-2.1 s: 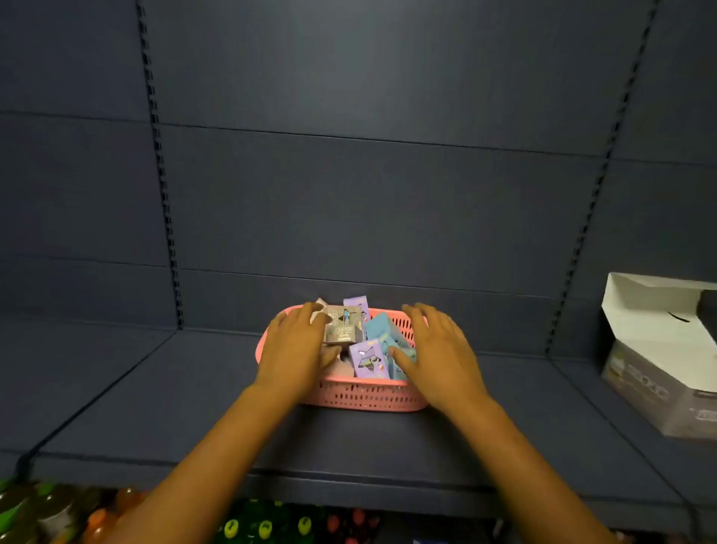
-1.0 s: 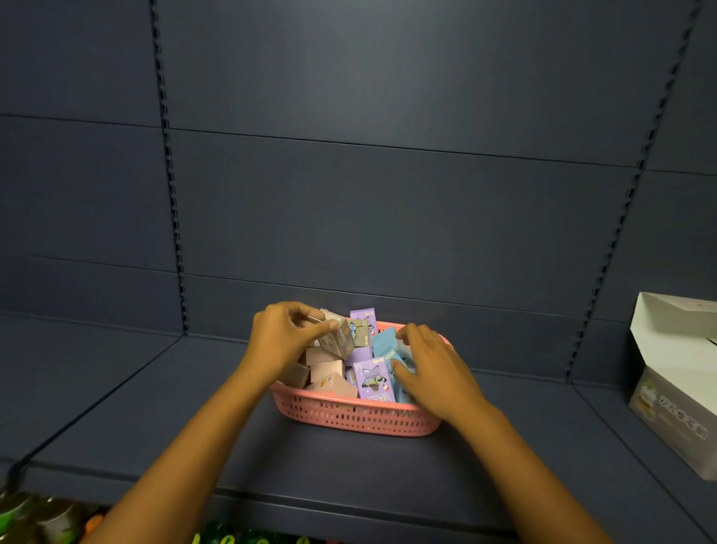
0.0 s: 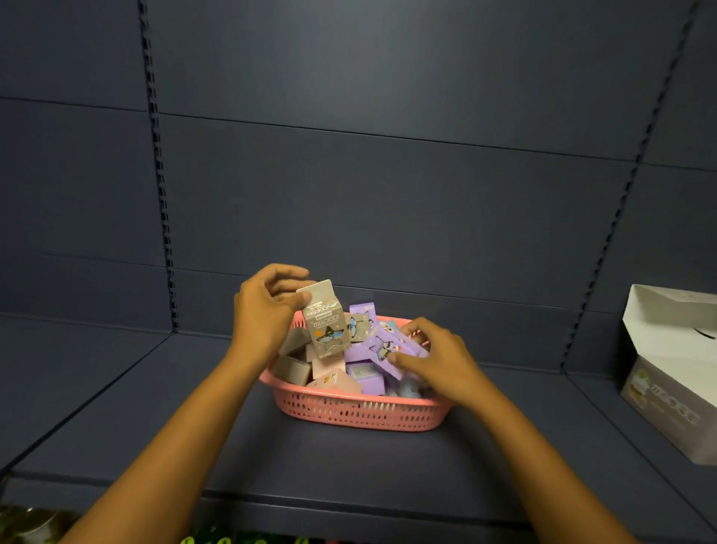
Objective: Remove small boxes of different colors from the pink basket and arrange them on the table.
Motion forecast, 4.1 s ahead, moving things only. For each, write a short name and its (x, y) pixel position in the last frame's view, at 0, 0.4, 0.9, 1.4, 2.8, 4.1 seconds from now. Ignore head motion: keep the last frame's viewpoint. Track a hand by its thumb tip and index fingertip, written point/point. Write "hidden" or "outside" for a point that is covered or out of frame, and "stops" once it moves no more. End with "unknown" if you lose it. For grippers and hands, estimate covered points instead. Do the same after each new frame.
beige small box: (325, 321) (402, 314) (519, 325) (505, 362) (484, 344) (484, 344)
purple small box: (389, 351) (469, 336) (575, 340) (551, 364) (524, 350) (524, 350)
blue small box: (387, 339) (387, 339) (387, 339) (387, 339) hidden (366, 314)
left hand: (307, 298)/(306, 276) (386, 288)/(386, 269) (503, 301)/(514, 288) (489, 338)/(506, 334) (428, 323)/(419, 293) (378, 318)/(367, 301)
right hand: (391, 357)/(399, 338) (466, 342)/(485, 318) (573, 345)/(584, 315) (548, 368)/(552, 342) (485, 349)/(497, 297) (436, 351)/(440, 312)

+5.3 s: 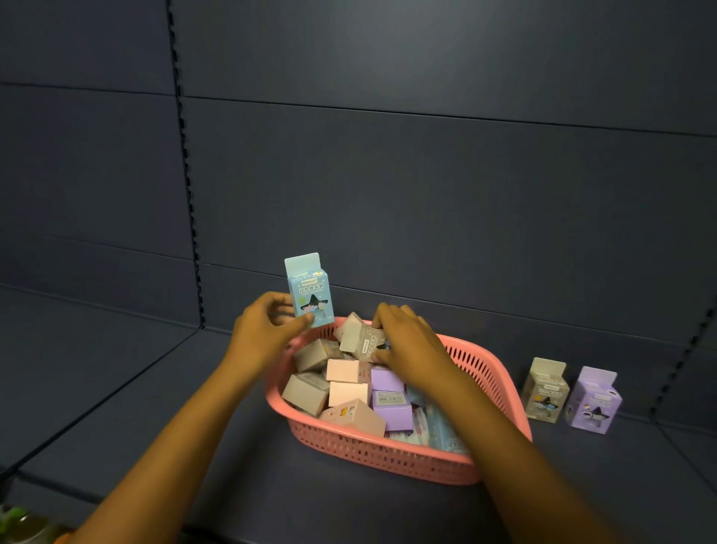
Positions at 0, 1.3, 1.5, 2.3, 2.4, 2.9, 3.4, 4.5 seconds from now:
blue small box: (310, 293) (535, 330) (544, 344) (716, 399) (702, 409) (664, 419) stops
beige small box: (364, 341) (560, 416) stops
left hand: (311, 316)/(297, 303) (539, 356)/(523, 329) (547, 370)/(531, 340) (715, 422)/(695, 389) (701, 431)/(678, 399) (665, 436)/(642, 415) (703, 415)/(677, 376) (346, 367)/(325, 332)
right hand: (372, 347)/(375, 324) (571, 423)/(588, 403) (572, 431)/(585, 412) outside outside outside outside (422, 378)/(434, 321)

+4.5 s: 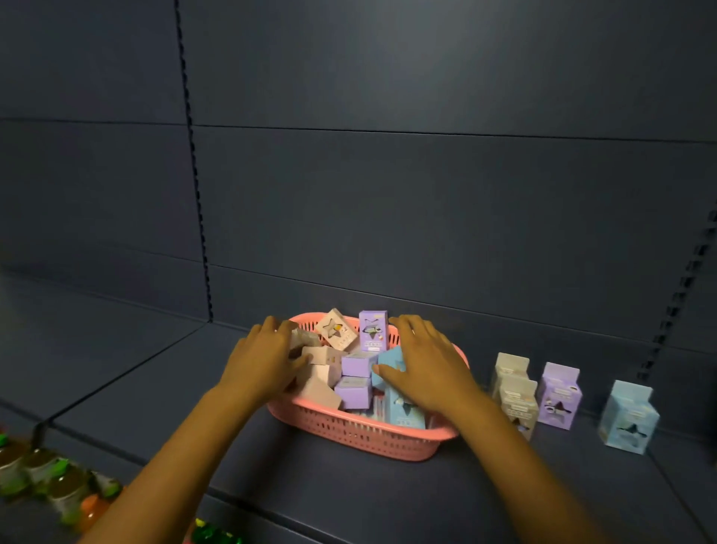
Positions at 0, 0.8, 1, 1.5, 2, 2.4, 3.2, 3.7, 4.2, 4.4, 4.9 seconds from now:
pink small box: (320, 356) (320, 356) (331, 348) (312, 321) (277, 301) (280, 296) (308, 283) (427, 300) (595, 352) (643, 384) (668, 431)
pink small box: (336, 330) (336, 330) (336, 330) (336, 330) (336, 330) (332, 337) (361, 318) (489, 343) (677, 393) outside (702, 445)
left hand: (309, 349)/(296, 320) (338, 362)/(338, 339) (342, 355)/(343, 329) (302, 307)/(303, 293) (268, 320)/(270, 305) (274, 316)/(274, 302) (302, 305)/(302, 288) (417, 327)/(411, 297) (586, 381)/(573, 341) (630, 414)/(620, 372) (658, 457)/(643, 418)
right hand: (371, 360)/(389, 312) (357, 347)/(378, 312) (366, 346)/(387, 313) (358, 338)/(372, 314) (335, 335)/(352, 318) (336, 337)/(340, 314) (354, 320)/(367, 283) (484, 345)/(500, 311) (674, 397)/(693, 351) outside (706, 446)/(710, 404)

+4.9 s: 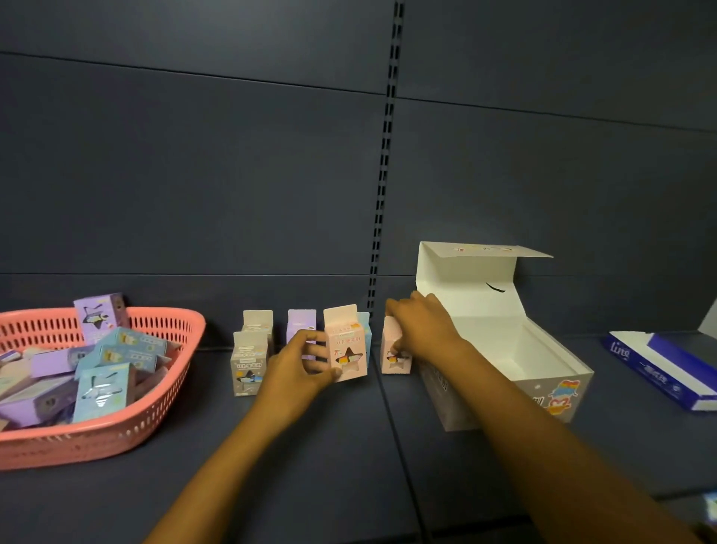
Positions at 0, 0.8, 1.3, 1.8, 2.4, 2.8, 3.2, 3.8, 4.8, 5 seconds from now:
pink small box: (346, 344) (407, 373) stops
purple small box: (58, 361) (58, 361) (58, 361) (58, 361) (58, 361) (58, 361) (71, 357) outside outside outside
purple small box: (101, 316) (101, 316) (101, 316) (101, 316) (101, 316) (101, 316) (101, 316) (101, 316) (53, 319) (68, 290)
left hand: (339, 369)/(328, 339) (400, 393)/(393, 366) (391, 394)/(381, 366) (234, 332)/(211, 295) (34, 347)/(13, 309) (17, 364)/(28, 335) (47, 364)/(68, 336) outside outside outside
right hand: (390, 347)/(393, 314) (423, 320)/(427, 283) (410, 330)/(414, 293) (303, 322)/(317, 281) (139, 335)/(171, 287) (98, 347)/(129, 307) (100, 340)/(128, 310) (65, 323)/(93, 301) (41, 327)/(54, 304) (50, 294)/(64, 271)

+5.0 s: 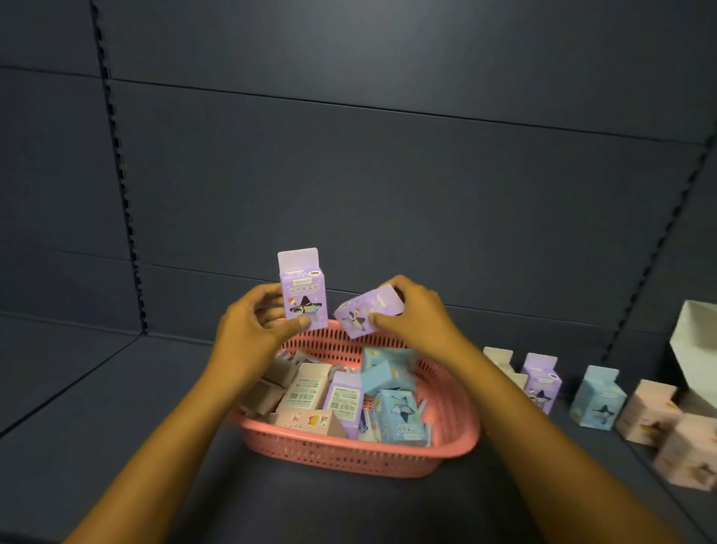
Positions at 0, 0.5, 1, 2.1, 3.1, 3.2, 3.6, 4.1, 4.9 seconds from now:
purple small box: (304, 292) (460, 301) (546, 340) (583, 449) stops
purple small box: (369, 311) (535, 324) (567, 396) (554, 391) stops
blue small box: (385, 376) (385, 376) (385, 376) (385, 376) (385, 376) (385, 376) (400, 376) (358, 321) (332, 319)
left hand: (308, 323)/(295, 291) (464, 334)/(447, 290) (551, 376)/(536, 330) (585, 481)/(569, 445) (409, 373)/(395, 347) (406, 369)/(397, 346) (397, 376)/(399, 351) (362, 338)/(351, 319) (330, 339)/(319, 318)
right hand: (373, 316)/(380, 296) (544, 331)/(556, 300) (575, 397)/(576, 364) (635, 384)/(645, 333) (502, 375)/(509, 318) (489, 371)/(495, 315) (457, 365)/(463, 311) (425, 352)/(427, 321) (390, 367)/(398, 349)

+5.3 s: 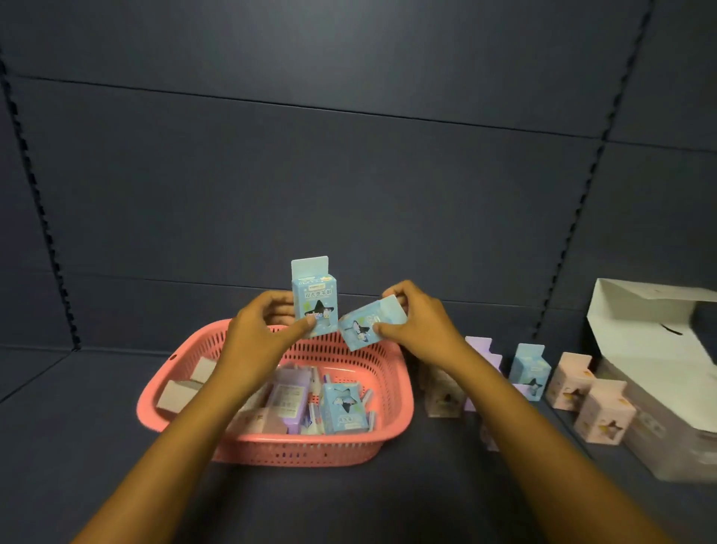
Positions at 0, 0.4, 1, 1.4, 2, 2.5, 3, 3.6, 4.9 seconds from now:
blue small box: (315, 298) (433, 302) (535, 355) (569, 379) (577, 439) stops
blue small box: (371, 323) (497, 322) (557, 396) (557, 398) (550, 390) stops
beige small box: (205, 370) (205, 370) (205, 370) (205, 370) (205, 370) (205, 370) (205, 370) hidden (206, 324)
left hand: (314, 320)/(301, 300) (435, 327)/(421, 304) (532, 381)/(525, 350) (570, 406)/(558, 374) (583, 455)/(559, 426) (588, 468)/(561, 428) (438, 402)/(414, 363) (268, 382)/(252, 350) (187, 329)/(203, 317)
right hand: (375, 326)/(385, 299) (505, 324)/(507, 291) (566, 394)/(560, 360) (568, 386)/(564, 346) (625, 367)/(644, 311) (614, 369)/(631, 314) (526, 366)/(538, 306) (376, 362)/(389, 300) (276, 352)/(287, 316)

